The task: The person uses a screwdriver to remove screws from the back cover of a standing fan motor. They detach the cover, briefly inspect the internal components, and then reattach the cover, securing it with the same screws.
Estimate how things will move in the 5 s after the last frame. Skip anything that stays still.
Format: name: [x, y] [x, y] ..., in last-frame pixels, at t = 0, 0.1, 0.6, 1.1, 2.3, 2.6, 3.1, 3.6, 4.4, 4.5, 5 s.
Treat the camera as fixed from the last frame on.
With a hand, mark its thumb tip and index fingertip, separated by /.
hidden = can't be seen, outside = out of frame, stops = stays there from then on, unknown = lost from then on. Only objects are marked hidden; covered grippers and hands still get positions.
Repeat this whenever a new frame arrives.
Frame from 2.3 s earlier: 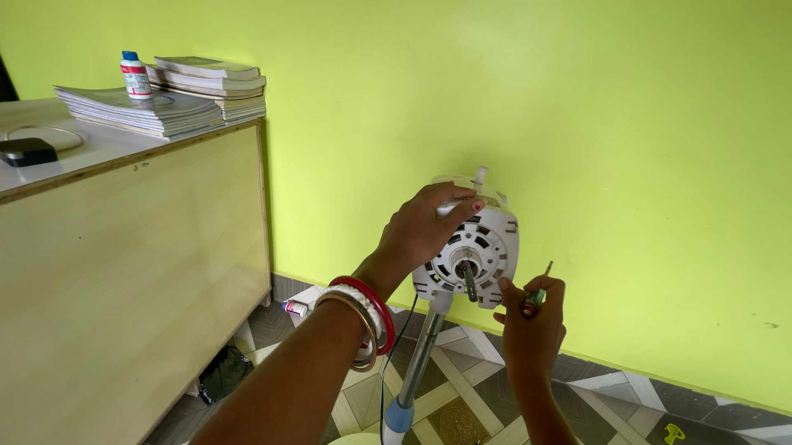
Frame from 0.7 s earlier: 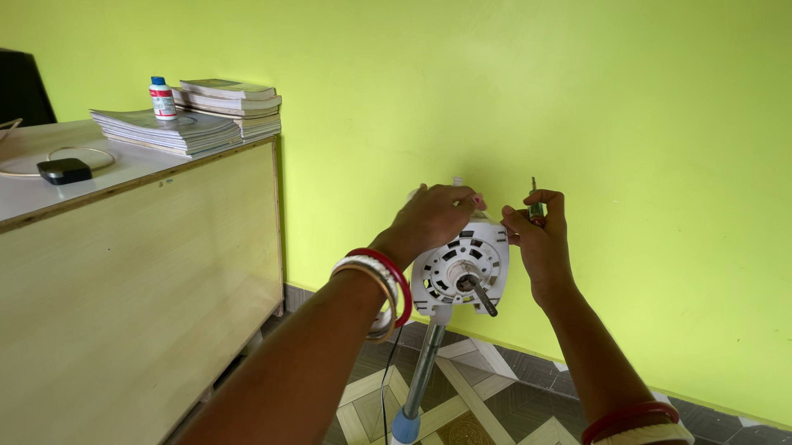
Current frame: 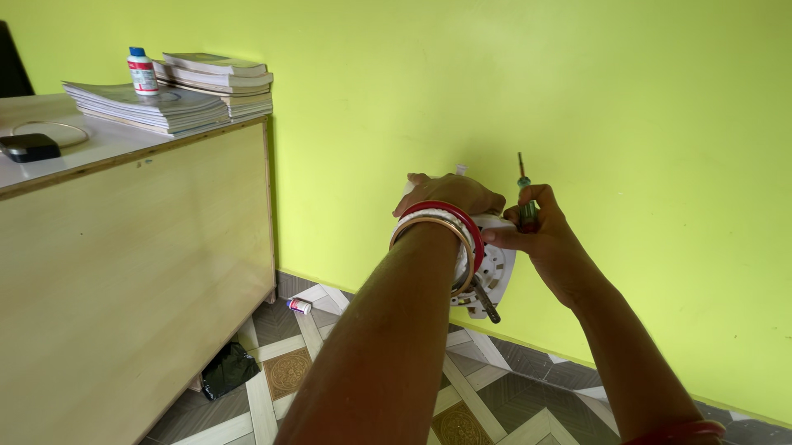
green screwdriver with red cap: [526, 198] [521, 196] [537, 201] [603, 238] [536, 243] [536, 243] [548, 251] [572, 256] [522, 224] [521, 224] [528, 222]
left hand: [487, 206]/[472, 211] [488, 208]/[472, 213] [494, 212]/[470, 212] [497, 212]/[472, 202] [505, 217]/[478, 209] [508, 217]/[483, 212] [510, 221]/[482, 215] [518, 221]/[486, 209] [511, 233]/[474, 225] stops
right hand: [490, 235]/[517, 205] [484, 239]/[514, 209] [492, 239]/[530, 219] [605, 231]/[593, 230] [492, 246]/[511, 251] [489, 245]/[512, 249] [510, 253]/[519, 254] [524, 255]/[531, 253] [476, 256]/[503, 240] [475, 255]/[515, 249] [482, 247]/[514, 245]

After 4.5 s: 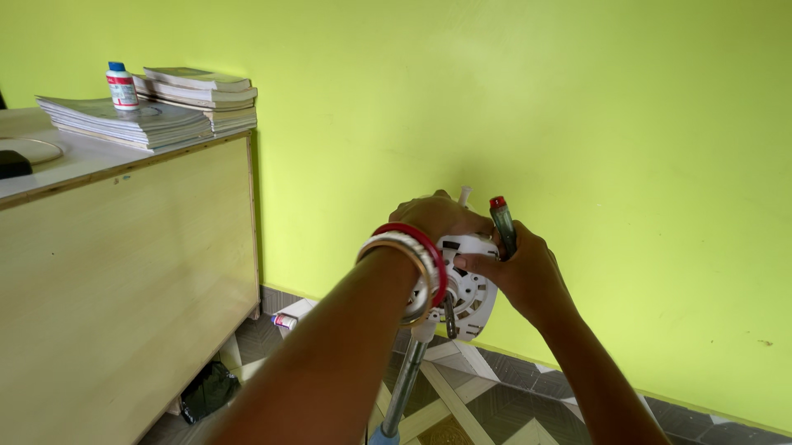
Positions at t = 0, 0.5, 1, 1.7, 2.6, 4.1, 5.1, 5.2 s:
green screwdriver with red cap: [505, 231] [511, 230] [533, 267] [510, 339] [505, 352] [534, 327] [540, 324] [521, 332]
left hand: [495, 237]/[445, 216] [500, 239]/[455, 226] [484, 215]/[446, 199] [519, 258]/[492, 223] [511, 250]/[486, 222] [517, 251]/[483, 215] [432, 246]/[393, 223] [448, 234]/[407, 211]
right hand: [460, 263]/[499, 256] [467, 255]/[498, 252] [495, 260]/[501, 253] [473, 326]/[484, 323] [472, 327]/[485, 323] [499, 312]/[509, 301] [517, 308]/[517, 307] [499, 319]/[503, 315]

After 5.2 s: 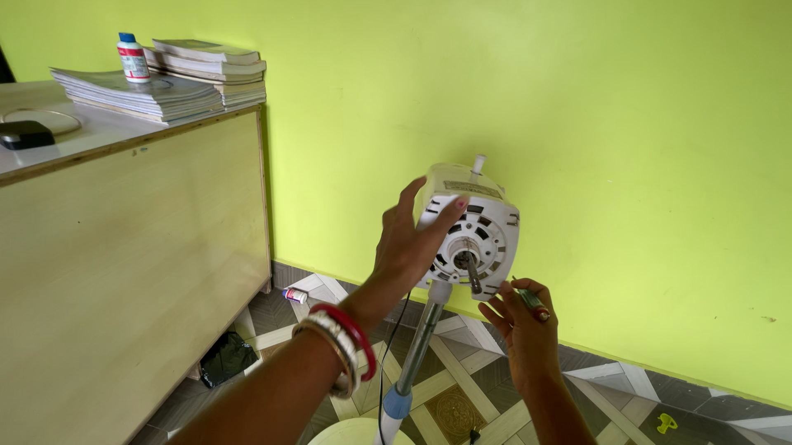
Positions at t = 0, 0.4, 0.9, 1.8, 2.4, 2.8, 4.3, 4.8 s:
white standing fan motor head: [468, 230] [468, 230] [468, 236] [484, 236] [500, 231] [506, 236] [508, 255] [508, 250]
green screwdriver with red cap: [531, 302] [535, 315] [523, 337] [456, 363] [437, 344] [546, 309] [552, 226] [543, 222]
left hand: [463, 203]/[420, 183] [473, 191]/[439, 176] [465, 186]/[444, 178] [443, 165]/[449, 176] [496, 271]/[518, 163] [472, 256]/[499, 185] [459, 261]/[500, 185] [466, 250]/[493, 197]
right hand: [509, 290]/[513, 286] [501, 302]/[518, 296] [485, 319]/[510, 313] [425, 357]/[445, 342] [409, 349]/[432, 326] [529, 293]/[539, 302] [510, 240]/[535, 218] [506, 218]/[527, 211]

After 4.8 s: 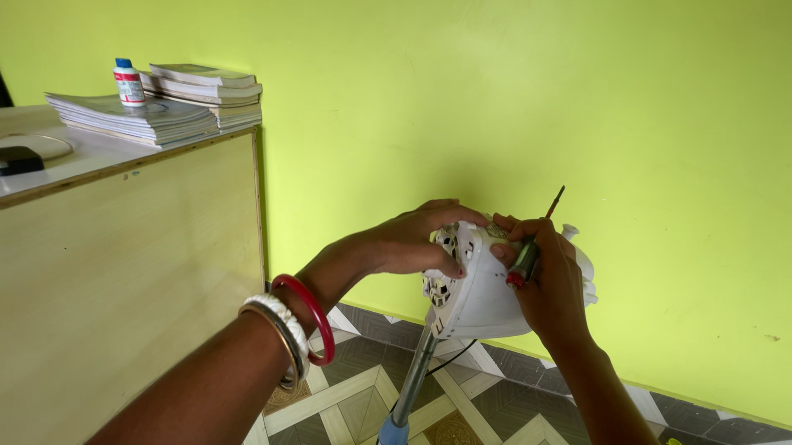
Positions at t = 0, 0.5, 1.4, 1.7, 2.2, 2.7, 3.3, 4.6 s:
white standing fan motor head: [497, 278] [485, 272] [476, 263] [477, 264] [475, 262] [481, 265] [483, 267] [472, 266]
green screwdriver with red cap: [531, 250] [548, 233] [556, 262] [547, 266] [540, 269] [539, 272] [544, 270] [552, 256]
left hand: [455, 279]/[482, 224] [482, 295]/[486, 230] [500, 277]/[487, 219] [491, 275]/[491, 225] [505, 271]/[491, 225] [504, 277]/[496, 228] [505, 275]/[499, 231] [494, 271]/[496, 230]
right hand: [495, 246]/[515, 238] [523, 220]/[530, 224] [520, 259]/[540, 255] [511, 265]/[533, 259] [500, 279]/[525, 265] [490, 278]/[525, 266] [491, 278]/[529, 263] [507, 269]/[533, 250]

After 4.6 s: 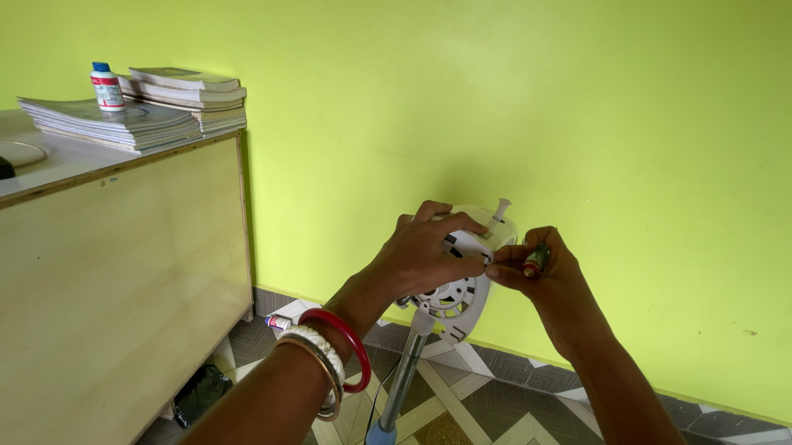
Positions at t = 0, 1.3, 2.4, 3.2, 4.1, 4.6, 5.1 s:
white standing fan motor head: [458, 269] [458, 270] [461, 267] [453, 270] [444, 263] stops
green screwdriver with red cap: [537, 258] [536, 260] [524, 267] [537, 249] [455, 206] [465, 203] [467, 208]
left hand: [479, 275]/[482, 232] [490, 309]/[473, 227] [490, 307]/[472, 225] [443, 258]/[426, 210] [438, 258]/[425, 244] [444, 262]/[433, 249] [440, 264]/[435, 250]
right hand: [493, 271]/[519, 252] [497, 271]/[521, 262] [487, 273]/[513, 257] [493, 262]/[522, 246] [442, 235]/[443, 213] [445, 246]/[452, 211] [444, 249]/[459, 212]

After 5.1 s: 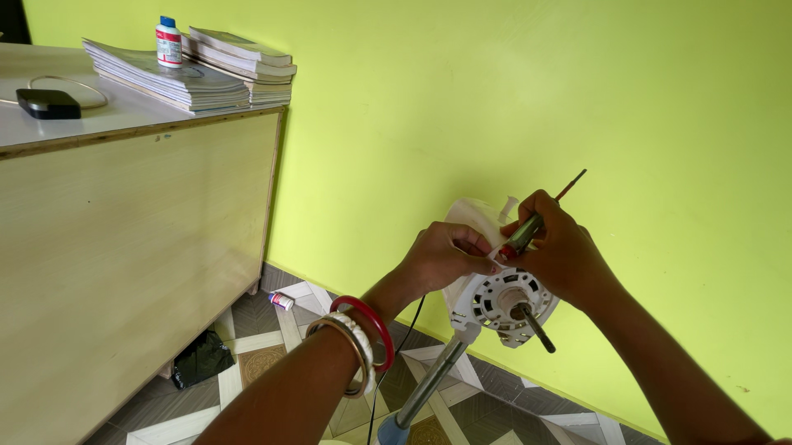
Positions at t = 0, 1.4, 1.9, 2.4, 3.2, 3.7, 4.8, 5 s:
white standing fan motor head: [501, 273] [474, 259] [473, 267] [466, 266] [470, 270] [460, 264] [455, 273] [453, 276]
green screwdriver with red cap: [533, 225] [572, 260] [598, 252] [568, 283] [536, 200] [533, 216] [529, 209] [526, 206]
left hand: [491, 274]/[486, 259] [472, 219]/[399, 200] [521, 268]/[486, 181] [496, 294]/[523, 231] [498, 197]/[500, 210] [504, 220]/[496, 219] [496, 230]/[479, 239] [493, 229]/[481, 239]
right hand: [502, 259]/[524, 227] [545, 246]/[555, 254] [567, 245]/[586, 245] [552, 265]/[560, 271] [530, 269]/[532, 265] [525, 268]/[530, 259] [525, 288]/[539, 284] [521, 279]/[539, 283]

